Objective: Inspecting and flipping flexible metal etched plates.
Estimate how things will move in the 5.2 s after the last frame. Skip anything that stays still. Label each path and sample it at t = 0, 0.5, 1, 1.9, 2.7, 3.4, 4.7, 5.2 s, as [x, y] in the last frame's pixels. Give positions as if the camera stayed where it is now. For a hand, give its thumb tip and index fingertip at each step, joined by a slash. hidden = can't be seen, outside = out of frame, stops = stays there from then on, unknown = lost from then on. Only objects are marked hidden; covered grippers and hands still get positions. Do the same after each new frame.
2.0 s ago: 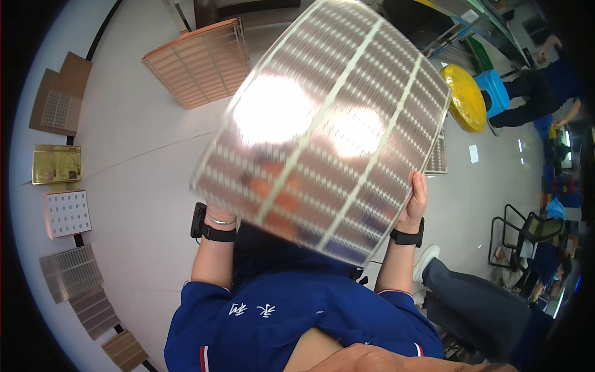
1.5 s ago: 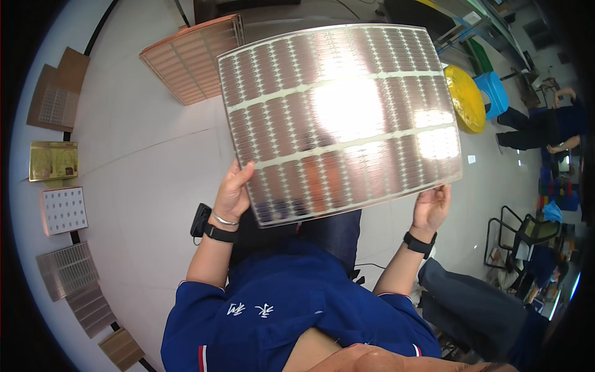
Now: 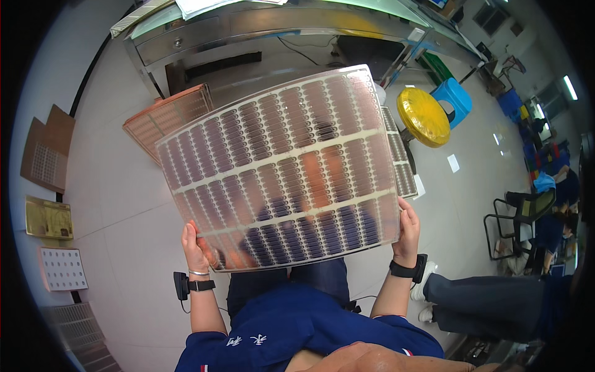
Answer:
copper etched plate: [282, 175] [285, 188] [285, 191] [315, 222] [315, 216] [311, 210] [304, 205] [302, 207]
left hand: [187, 224]/[197, 229] [185, 224]/[196, 226] [182, 225]/[192, 225] [212, 216]/[213, 203] [205, 215]/[201, 200] [198, 218]/[193, 203] [196, 227]/[197, 216] [200, 231]/[209, 226]
right hand: [405, 209]/[397, 197] [399, 217]/[389, 205] [405, 216]/[393, 211] [410, 190]/[404, 177] [407, 183]/[401, 169] [399, 176]/[394, 163] [391, 198]/[386, 184] [378, 180]/[372, 167]

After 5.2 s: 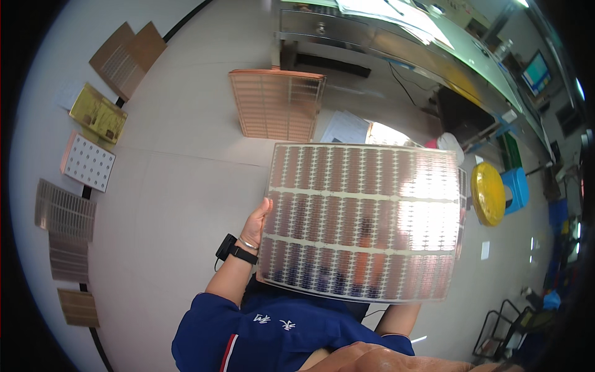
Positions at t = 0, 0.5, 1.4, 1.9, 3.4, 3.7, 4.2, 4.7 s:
copper etched plate: [361, 223] [286, 162] [276, 103] [296, 97] stops
copper etched plate: [395, 138] [395, 138] [395, 138] [395, 138] [381, 215] [377, 219] [384, 210] [381, 208]
left hand: [266, 199]/[275, 199] [237, 205]/[243, 199] [256, 122]/[256, 117] [344, 186]/[351, 182] [315, 188]/[317, 198] [308, 187]/[314, 195] [299, 183]/[302, 192] [293, 182]/[296, 190]
right hand: [434, 229]/[433, 216] [424, 213]/[428, 195] [429, 237]/[433, 223] [458, 248]/[464, 240] [440, 267]/[435, 263] unknown

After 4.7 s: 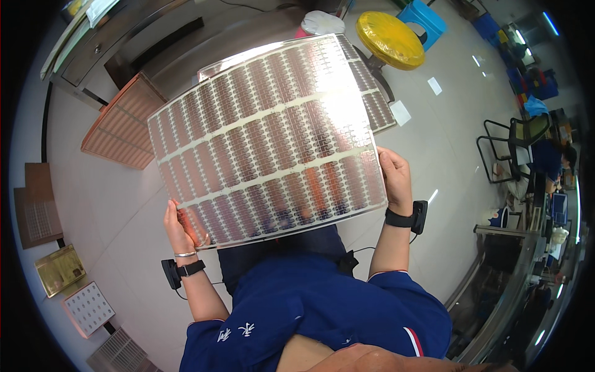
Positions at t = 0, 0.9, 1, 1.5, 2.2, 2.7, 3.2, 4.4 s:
copper etched plate: [268, 144] [265, 144] [263, 143] [254, 144] [269, 140] [259, 156] [278, 168] [263, 136]
left hand: [169, 201]/[179, 203] [166, 203]/[178, 204] [165, 204]/[177, 206] [162, 207]/[174, 212] [172, 204]/[186, 208] [163, 204]/[166, 202] [174, 193]/[164, 178] [215, 189]/[212, 171]
right hand: [383, 153]/[368, 149] [379, 153]/[366, 150] [379, 153]/[367, 150] [378, 155]/[367, 154] [387, 144]/[378, 153] [416, 130]/[411, 118] [407, 125]/[388, 110] [361, 168]/[352, 159]

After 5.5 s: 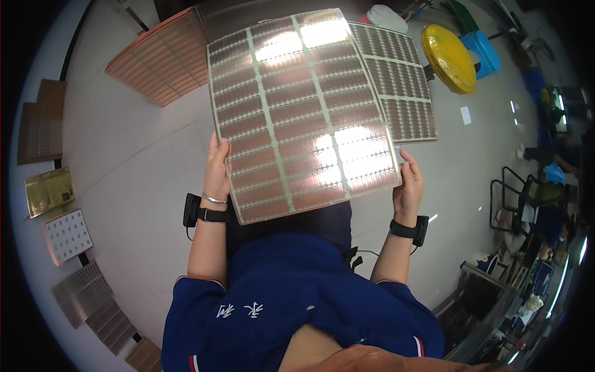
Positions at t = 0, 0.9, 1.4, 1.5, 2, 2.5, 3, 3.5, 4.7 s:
copper etched plate: [299, 112] [311, 126] [314, 86] [311, 92] [300, 127] [302, 129] [310, 127] [309, 124] [320, 101]
left hand: [223, 141]/[225, 129] [191, 128]/[220, 105] [232, 148]/[236, 132] [219, 149]/[224, 134] [206, 143]/[214, 138] [195, 141]/[211, 143] [197, 140]/[214, 143] [194, 141]/[208, 152] [170, 140]/[180, 140]
right hand: [407, 163]/[402, 152] [403, 153]/[392, 140] [394, 157]/[388, 144] [423, 154]/[418, 146] [413, 164]/[405, 155] [411, 158]/[400, 150] [419, 156]/[406, 142] [419, 157]/[405, 141] [457, 158]/[457, 144]

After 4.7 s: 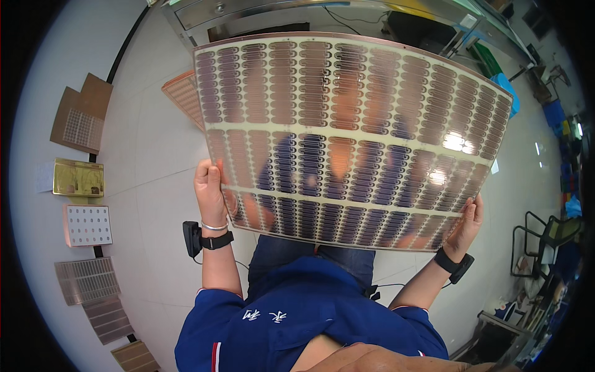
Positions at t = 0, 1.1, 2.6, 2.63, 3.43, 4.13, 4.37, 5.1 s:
copper etched plate: [344, 149] [334, 159] [347, 181] [347, 179] [349, 179] [343, 178] [348, 183] [264, 134]
left hand: [212, 165]/[220, 168] [214, 170]/[218, 167] [242, 185]/[242, 164] [242, 186]/[242, 165] [242, 180]/[246, 163] [241, 180]/[242, 163] [241, 175]/[246, 165] [219, 194]/[226, 187]
right hand: [472, 204]/[472, 190] [468, 202]/[473, 188] [459, 200]/[461, 180] [459, 200]/[461, 180] [454, 192]/[454, 172] [454, 186]/[449, 169] [464, 174]/[443, 159] [407, 144]/[401, 131]

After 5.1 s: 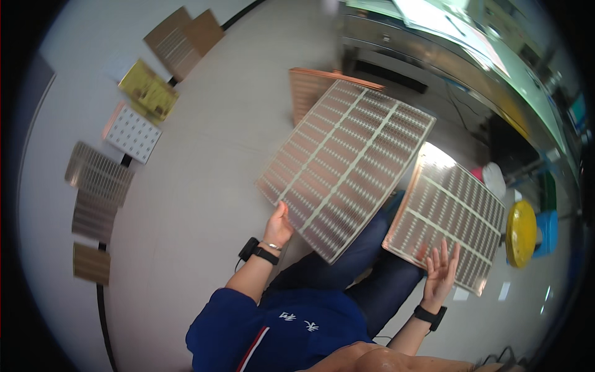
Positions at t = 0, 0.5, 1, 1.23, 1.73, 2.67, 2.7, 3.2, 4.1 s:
copper etched plate: [344, 167] [311, 175] [327, 113] [336, 106] stops
copper etched plate: [446, 216] [446, 216] [446, 216] [446, 216] [446, 216] [422, 246] [421, 248] [422, 244] [432, 244]
left hand: [280, 202]/[290, 199] [290, 188]/[289, 188] [329, 102]/[334, 94] [390, 167]/[397, 158] [403, 216]/[408, 205] [355, 225]/[360, 225] [352, 225]/[357, 227] [360, 209]/[368, 211] [332, 197]/[338, 199]
right hand: [456, 259]/[458, 244] [445, 258]/[448, 245] [454, 256]/[459, 244] [475, 266]/[484, 257] [481, 280]/[482, 280] [456, 314]/[455, 309] [456, 314]/[454, 309] [457, 309]/[456, 302] [470, 309]/[463, 298]

